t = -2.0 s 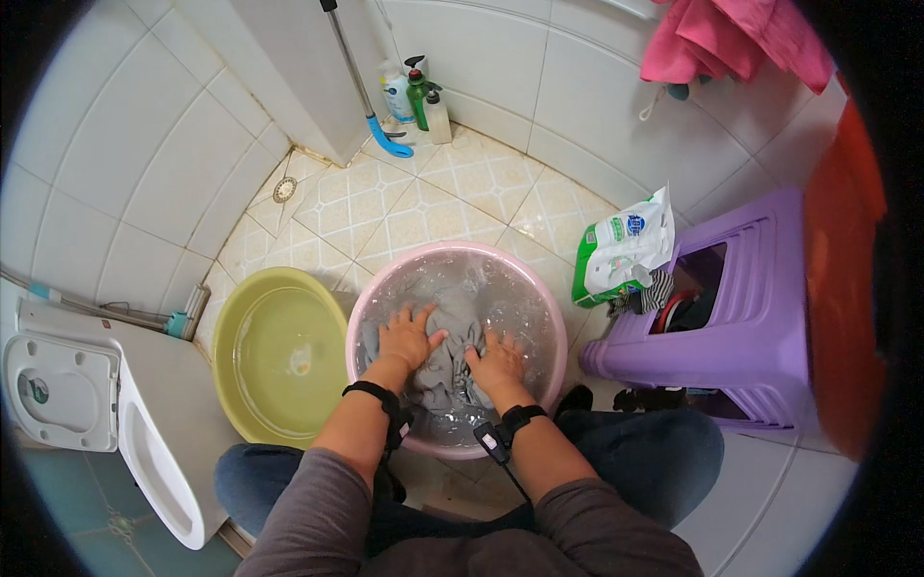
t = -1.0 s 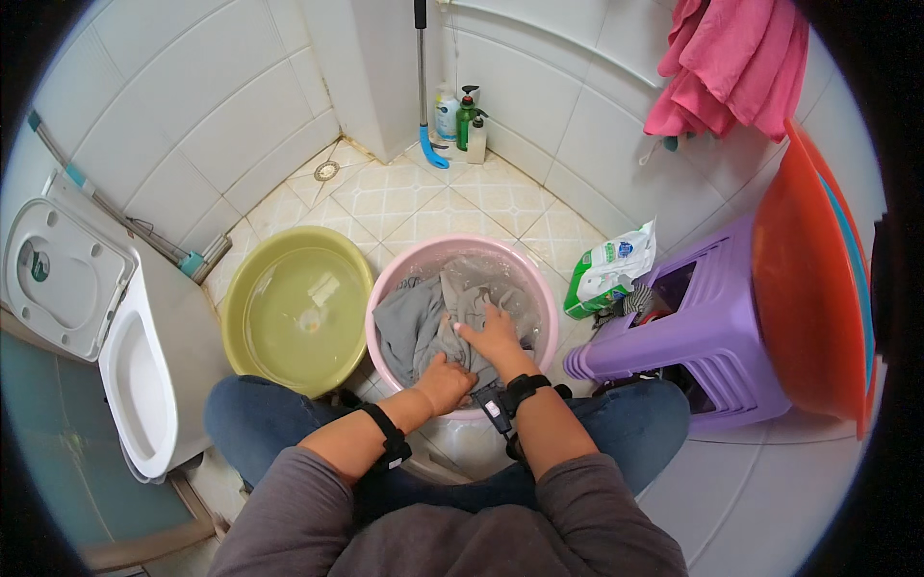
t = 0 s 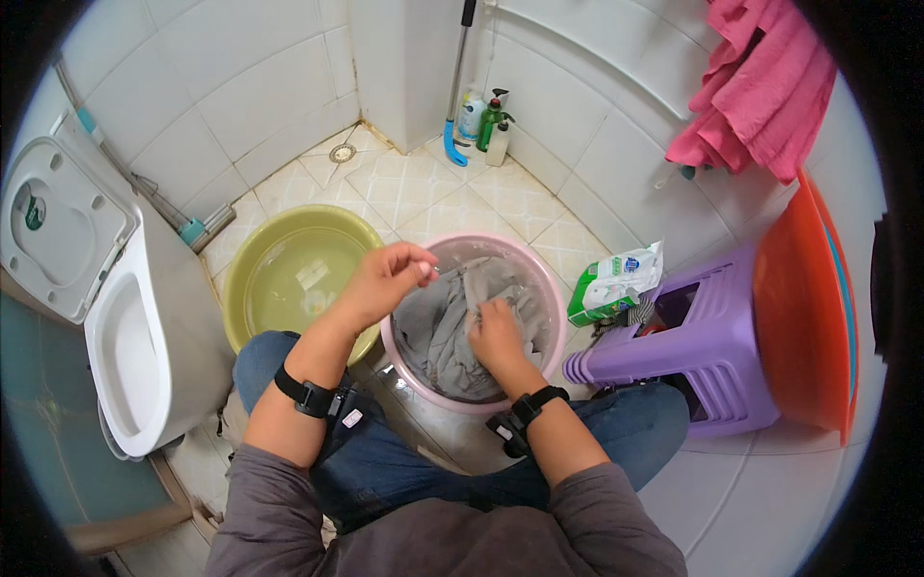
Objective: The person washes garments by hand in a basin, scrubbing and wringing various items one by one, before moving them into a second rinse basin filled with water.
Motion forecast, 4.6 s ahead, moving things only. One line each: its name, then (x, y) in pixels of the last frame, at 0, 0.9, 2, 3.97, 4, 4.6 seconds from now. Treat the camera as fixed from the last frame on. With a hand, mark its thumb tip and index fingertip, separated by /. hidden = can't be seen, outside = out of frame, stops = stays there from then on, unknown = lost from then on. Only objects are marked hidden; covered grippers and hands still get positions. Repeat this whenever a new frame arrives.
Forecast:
grey printed garment with lace trim: (450, 336) (449, 340) (480, 324) (490, 305) (485, 305) (492, 317)
left hand: (430, 271)/(437, 271) (405, 260)/(411, 262) (448, 275)/(449, 286) (463, 270)/(459, 260) (468, 269)/(464, 259) (453, 334)/(444, 257)
right hand: (472, 330)/(482, 305) (488, 335)/(493, 335) (519, 326)/(526, 293) (537, 301)/(545, 253) (526, 302)/(543, 247) (540, 305)/(535, 279)

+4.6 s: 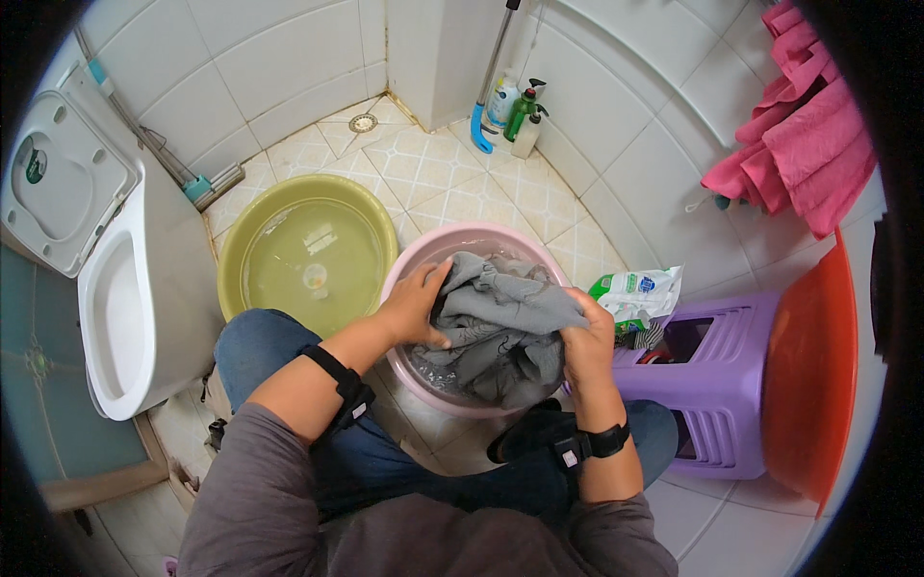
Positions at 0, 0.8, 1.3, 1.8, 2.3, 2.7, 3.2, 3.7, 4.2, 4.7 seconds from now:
grey printed garment with lace trim: (498, 325) (493, 310) (535, 304) (510, 284) (502, 299) (487, 309) (496, 332) (540, 294) (536, 286) (515, 300)
left hand: (454, 335)/(456, 251) (482, 278)/(466, 261) (520, 309)/(533, 279) (445, 353)/(430, 269) (435, 293)/(438, 267) (473, 290)/(473, 264) (503, 298)/(514, 236) (491, 296)/(495, 220) (475, 211)/(485, 190) (486, 211)/(515, 203)
right hand: (551, 322)/(550, 292) (549, 323)/(575, 289) (459, 314)/(467, 282) (560, 253)/(543, 245) (579, 272)/(556, 274) (497, 335)/(536, 261) (503, 308)/(528, 268) (590, 274)/(599, 240) (617, 268)/(604, 231) (594, 245)/(559, 217)

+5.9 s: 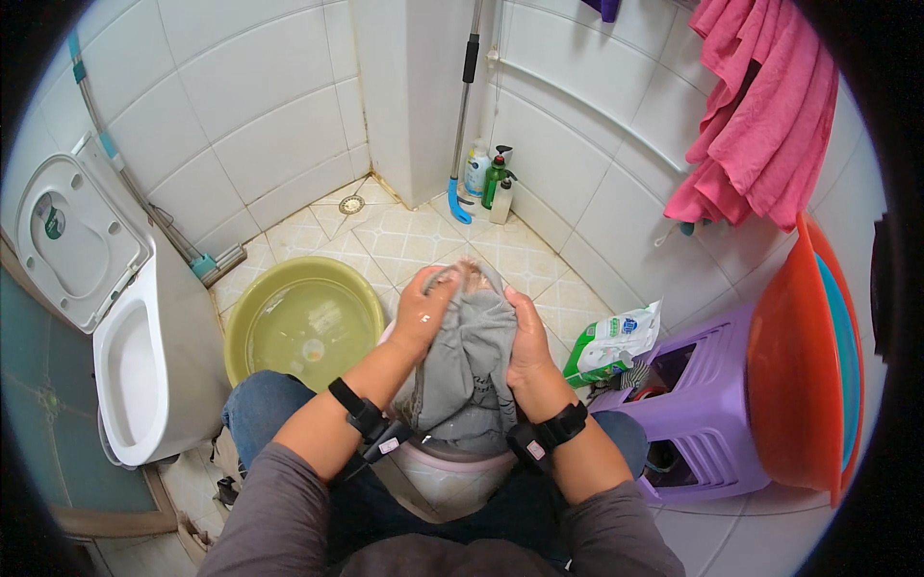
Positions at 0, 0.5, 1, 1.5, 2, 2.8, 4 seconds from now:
grey printed garment with lace trim: (468, 358) (475, 357) (484, 369) (446, 373) (474, 394) (477, 365) (477, 394)
left hand: (459, 285)/(456, 276) (462, 296)/(452, 252) (481, 334)/(474, 302) (438, 280)/(438, 276) (468, 348)/(459, 323) (444, 288)/(474, 239) (469, 337)/(460, 323)
right hand: (507, 288)/(480, 289) (506, 295)/(499, 281) (536, 277)/(489, 274) (482, 350)/(437, 353) (408, 395)/(408, 366) (507, 330)/(465, 335) (420, 386)/(434, 375)

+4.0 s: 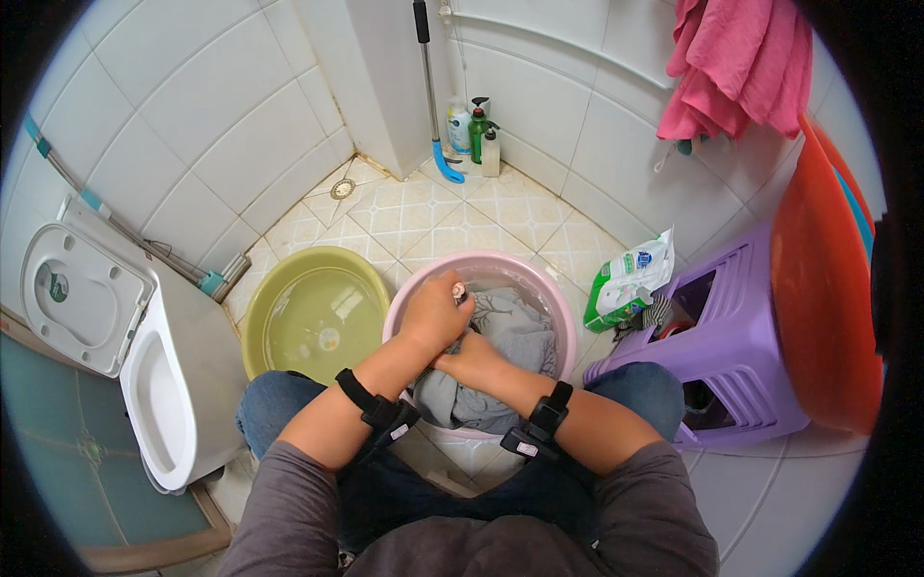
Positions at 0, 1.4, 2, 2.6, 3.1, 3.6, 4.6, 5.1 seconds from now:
grey printed garment with lace trim: (488, 356) (502, 269) (488, 260) (443, 266) (455, 291) (476, 289) (500, 266) (470, 288)
left hand: (469, 299)/(459, 286) (509, 305)/(493, 251) (503, 336)/(491, 272) (450, 269)/(467, 256) (468, 298)/(444, 281) (485, 290)/(459, 253) (512, 306)/(505, 272) (499, 372)/(513, 326)
right hand: (428, 357)/(443, 344) (466, 270)/(477, 230) (557, 235)/(491, 224) (490, 321)/(435, 311) (425, 356)/(424, 317) (432, 347)/(442, 302) (477, 269)/(484, 226) (472, 308)/(453, 255)

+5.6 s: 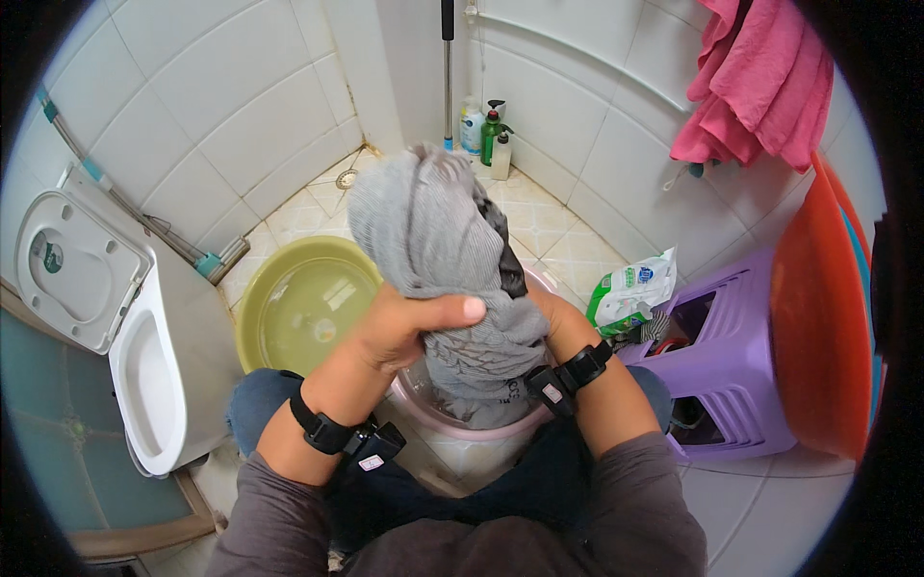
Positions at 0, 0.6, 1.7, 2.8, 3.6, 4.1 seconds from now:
grey printed garment with lace trim: (455, 281) (427, 311) (401, 298) (397, 344) (405, 360) (391, 359)
left hand: (478, 308)/(479, 247) (426, 259)/(438, 259) (404, 252)/(379, 244) (405, 348)/(425, 353) (347, 328)/(384, 313) (338, 306)/(361, 295)
right hand: (473, 278)/(457, 274) (423, 368)/(413, 327) (400, 364)/(399, 318) (413, 328)/(413, 341) (438, 287)/(435, 303) (431, 341)/(402, 367)

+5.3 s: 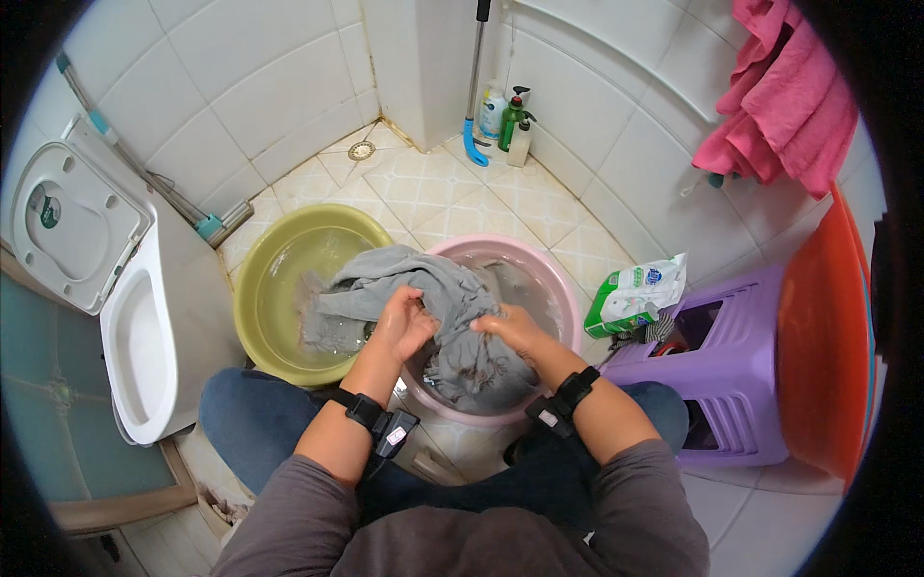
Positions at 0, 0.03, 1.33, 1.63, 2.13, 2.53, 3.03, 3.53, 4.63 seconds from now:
grey printed garment with lace trim: (436, 306) (435, 304) (406, 313) (409, 313) (405, 299) (399, 304) (404, 314) (405, 319) (418, 298)
left hand: (424, 288)/(445, 284) (424, 290)/(445, 288) (452, 327)/(428, 307) (450, 305)/(428, 291) (460, 325)/(456, 329) (454, 323)/(457, 311) (370, 285)/(413, 267) (399, 278)/(413, 279) (405, 284)/(428, 271)
right hand: (470, 329)/(473, 321) (473, 322)/(471, 320) (435, 386)/(454, 371) (442, 369)/(452, 350) (441, 305)/(458, 293) (430, 296)/(433, 285) (441, 289)/(416, 310) (430, 365)/(430, 348) (459, 322)/(455, 321)

